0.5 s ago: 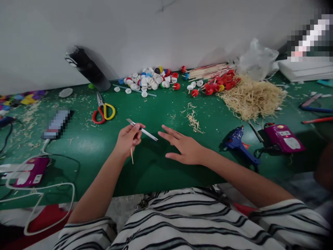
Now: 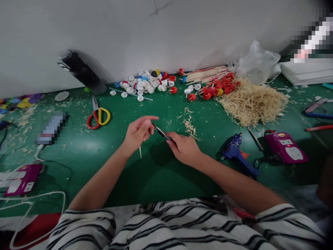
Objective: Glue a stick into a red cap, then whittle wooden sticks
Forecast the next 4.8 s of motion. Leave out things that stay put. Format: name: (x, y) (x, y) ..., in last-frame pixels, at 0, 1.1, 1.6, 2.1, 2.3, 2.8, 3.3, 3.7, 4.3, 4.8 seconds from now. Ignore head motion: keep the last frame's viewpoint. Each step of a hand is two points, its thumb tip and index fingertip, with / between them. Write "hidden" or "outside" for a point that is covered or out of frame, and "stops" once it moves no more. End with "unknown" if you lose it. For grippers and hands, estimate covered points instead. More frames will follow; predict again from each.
slim metal utility knife: (162, 134) hidden hidden (161, 155) (162, 152) (164, 153) (171, 136) (172, 136) (171, 137) (169, 135)
short wooden stick: (140, 150) hidden hidden hidden (155, 133) (154, 133) (156, 128) (158, 128) stops
left hand: (151, 118)/(157, 120) (181, 191)/(177, 168) (184, 200)/(168, 174) unknown

